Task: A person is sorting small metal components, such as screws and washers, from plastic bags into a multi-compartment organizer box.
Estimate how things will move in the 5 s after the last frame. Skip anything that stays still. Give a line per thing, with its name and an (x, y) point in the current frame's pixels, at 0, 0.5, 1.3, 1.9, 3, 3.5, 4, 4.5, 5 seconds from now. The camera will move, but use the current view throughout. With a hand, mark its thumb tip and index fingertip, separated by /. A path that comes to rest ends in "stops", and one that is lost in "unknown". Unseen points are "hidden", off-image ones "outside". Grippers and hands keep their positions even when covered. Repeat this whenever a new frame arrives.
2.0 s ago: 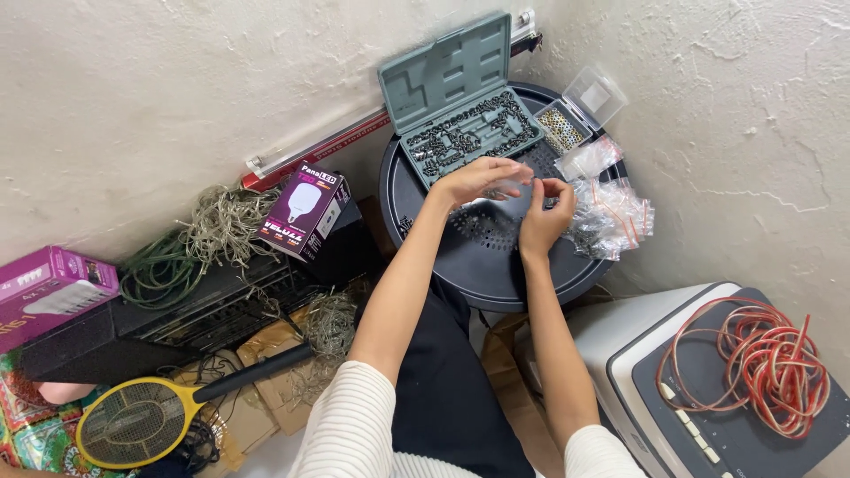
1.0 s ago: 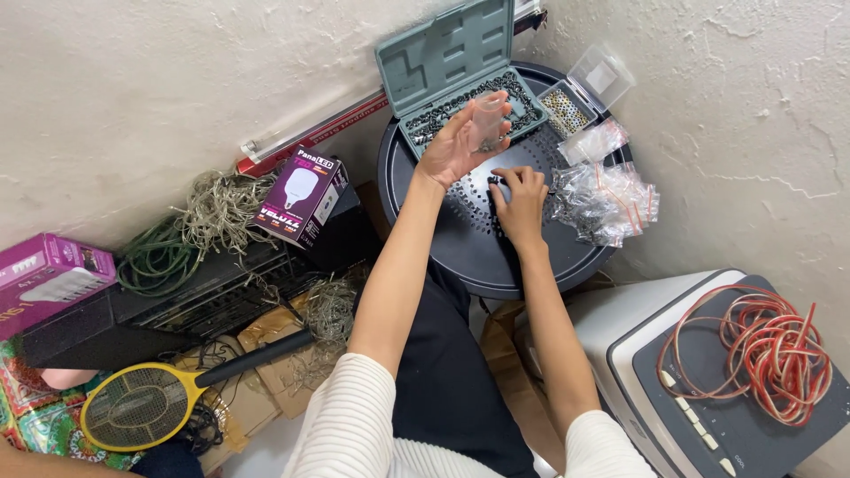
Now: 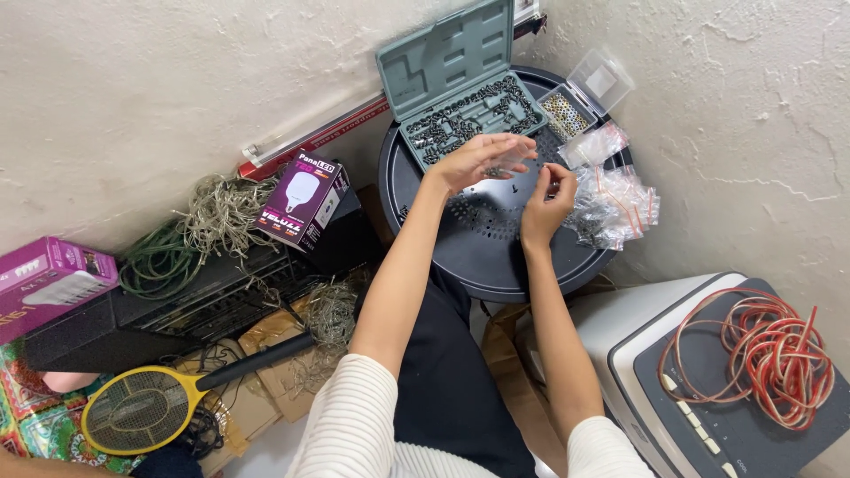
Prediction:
small clear zip bag: (505, 162) (510, 172) (481, 124) (511, 176) (528, 171) (533, 160) (538, 161) (539, 155) (534, 150)
left hand: (515, 140)/(530, 143) (524, 154)/(535, 160) (468, 104)/(488, 90) (524, 156)/(536, 164) (516, 186)/(518, 179) (519, 183)/(518, 172) (525, 169)/(523, 169) (520, 172)/(522, 169) (517, 166)/(519, 162)
right hand: (545, 168)/(543, 165) (546, 167)/(546, 153) (502, 190)/(502, 186) (547, 173)/(546, 169) (546, 172)/(542, 172) (528, 166)/(528, 171) (542, 163)/(536, 172) (528, 166)/(531, 170) (521, 169)/(531, 165)

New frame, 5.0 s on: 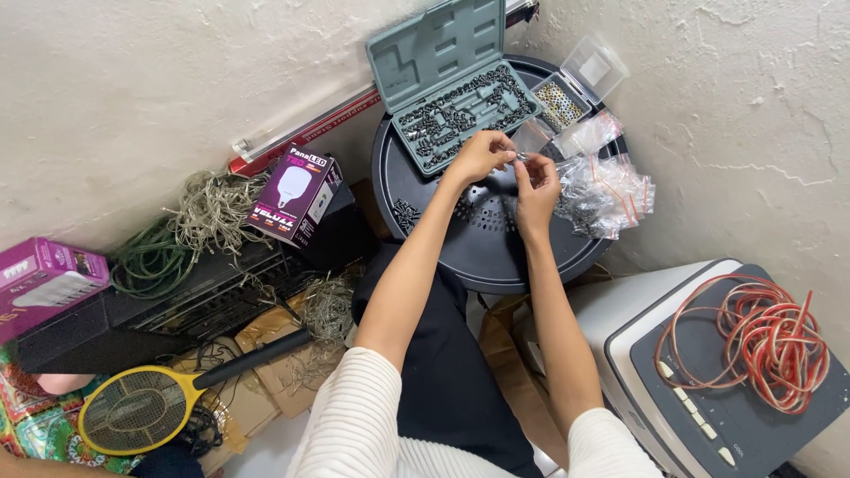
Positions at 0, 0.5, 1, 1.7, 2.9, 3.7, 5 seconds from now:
small clear zip bag: (529, 139) (523, 137) (515, 138) (520, 147) (519, 145) (519, 167) (523, 171)
left hand: (511, 156)/(513, 152) (510, 157)/(514, 154) (512, 160)/(507, 164) (515, 168)/(507, 175) (505, 163)/(506, 158) (513, 161)/(517, 169) (526, 159)/(523, 157)
right hand: (516, 159)/(525, 155) (510, 163)/(523, 155) (514, 165)/(520, 153) (516, 162)/(516, 162) (515, 163)/(519, 161) (531, 159)/(529, 160) (538, 160)/(535, 162)

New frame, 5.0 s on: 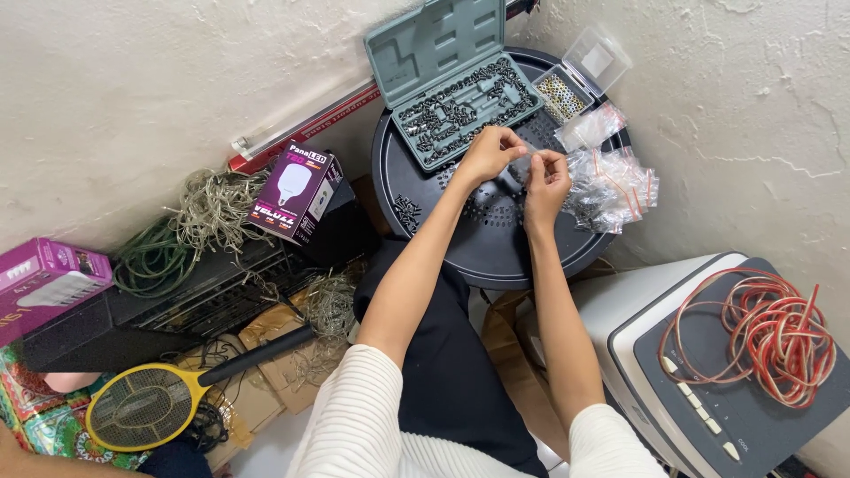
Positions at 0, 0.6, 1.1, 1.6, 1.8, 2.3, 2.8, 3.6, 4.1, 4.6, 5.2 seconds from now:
small clear zip bag: (522, 166) (524, 164) (521, 166) (523, 164) (537, 154) (572, 170) (595, 176) hidden hidden hidden hidden
small bunch of black screws: hidden hidden hidden hidden hidden hidden hidden hidden (395, 213) (396, 206) (422, 168)
left hand: (525, 153)/(522, 152) (523, 151)/(521, 149) (522, 155)/(522, 155) (524, 157)/(522, 157) (525, 165)/(524, 169) (555, 169)/(551, 154) (553, 170)/(563, 161) (419, 186)/(414, 192) (398, 191)/(401, 193) (407, 179)/(413, 182) (429, 138)/(433, 137)
right hand: (537, 154)/(534, 156) (538, 155)/(536, 156) (530, 156)/(532, 156) (530, 155)/(530, 157) (545, 154)/(542, 155) (600, 171)/(600, 168) (611, 185)/(619, 179) (407, 229)/(416, 200) (395, 225)/(394, 208) (402, 204)/(403, 201) (428, 177)/(425, 169)

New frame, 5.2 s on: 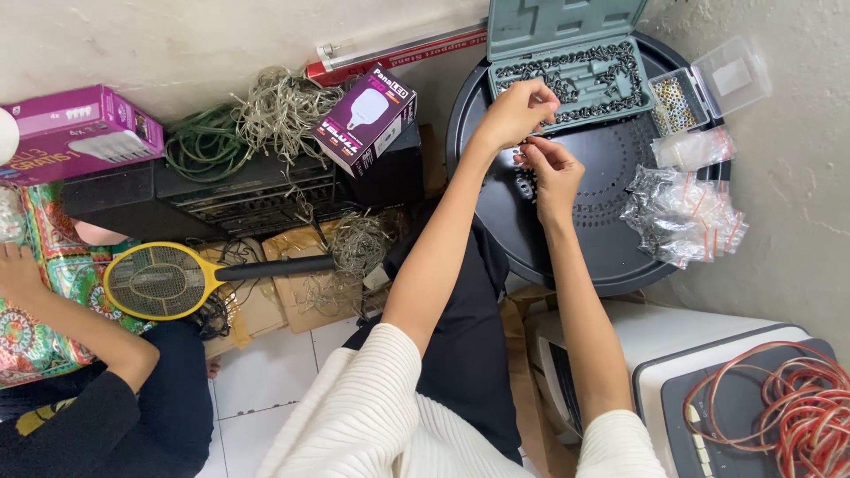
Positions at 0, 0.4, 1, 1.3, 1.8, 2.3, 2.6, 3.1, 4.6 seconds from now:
small bunch of black screws: (530, 138) (547, 140) (541, 142) (546, 143) (565, 150) (585, 148) (593, 157) (604, 167) hidden
left hand: (550, 109)/(554, 110) (543, 160)/(545, 144) (542, 147)/(538, 143) (541, 148)/(545, 148) (561, 154)/(565, 128) (580, 161)/(584, 133) (571, 171)/(577, 148) (558, 172)/(561, 157) (510, 153)/(506, 149)
right hand: (530, 149)/(529, 140) (555, 142)/(558, 135) (553, 143)/(549, 140) (557, 143)/(552, 140) (573, 148)/(572, 146) (591, 151)/(587, 145) (588, 158)/(596, 150) (603, 168)/(602, 160) (563, 154)/(572, 145)

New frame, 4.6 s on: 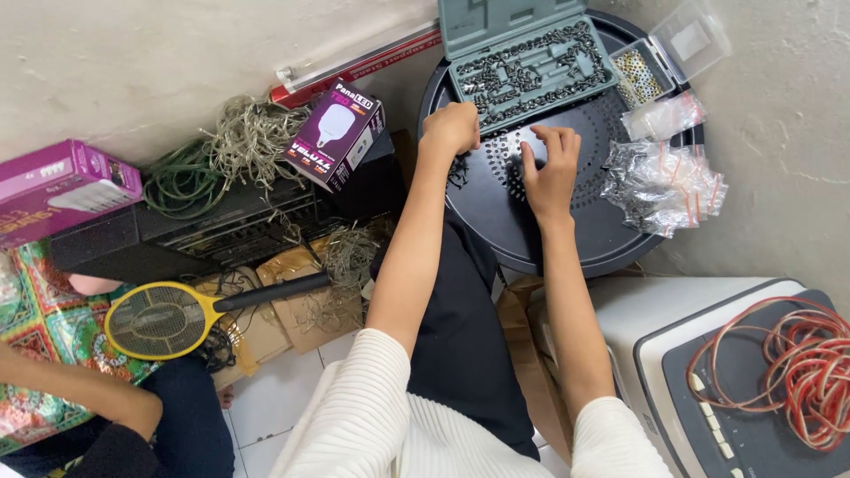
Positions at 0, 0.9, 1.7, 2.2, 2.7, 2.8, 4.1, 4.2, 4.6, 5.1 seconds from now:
left hand: (476, 146)/(471, 143) (456, 144)/(457, 137) (504, 146)/(508, 141) (518, 150)/(517, 149) (532, 127)/(538, 123) (532, 119)/(543, 117) (550, 150)/(564, 138) (550, 153)/(560, 142) (555, 159)/(556, 159) (549, 155)/(553, 155)
right hand: (522, 140)/(528, 130) (463, 165)/(462, 160) (505, 146)/(503, 146) (524, 154)/(537, 144) (546, 144)/(552, 130) (555, 141)/(550, 134) (578, 164)/(591, 150) (580, 163)/(590, 150) (576, 163)/(584, 154) (576, 163)/(582, 156)

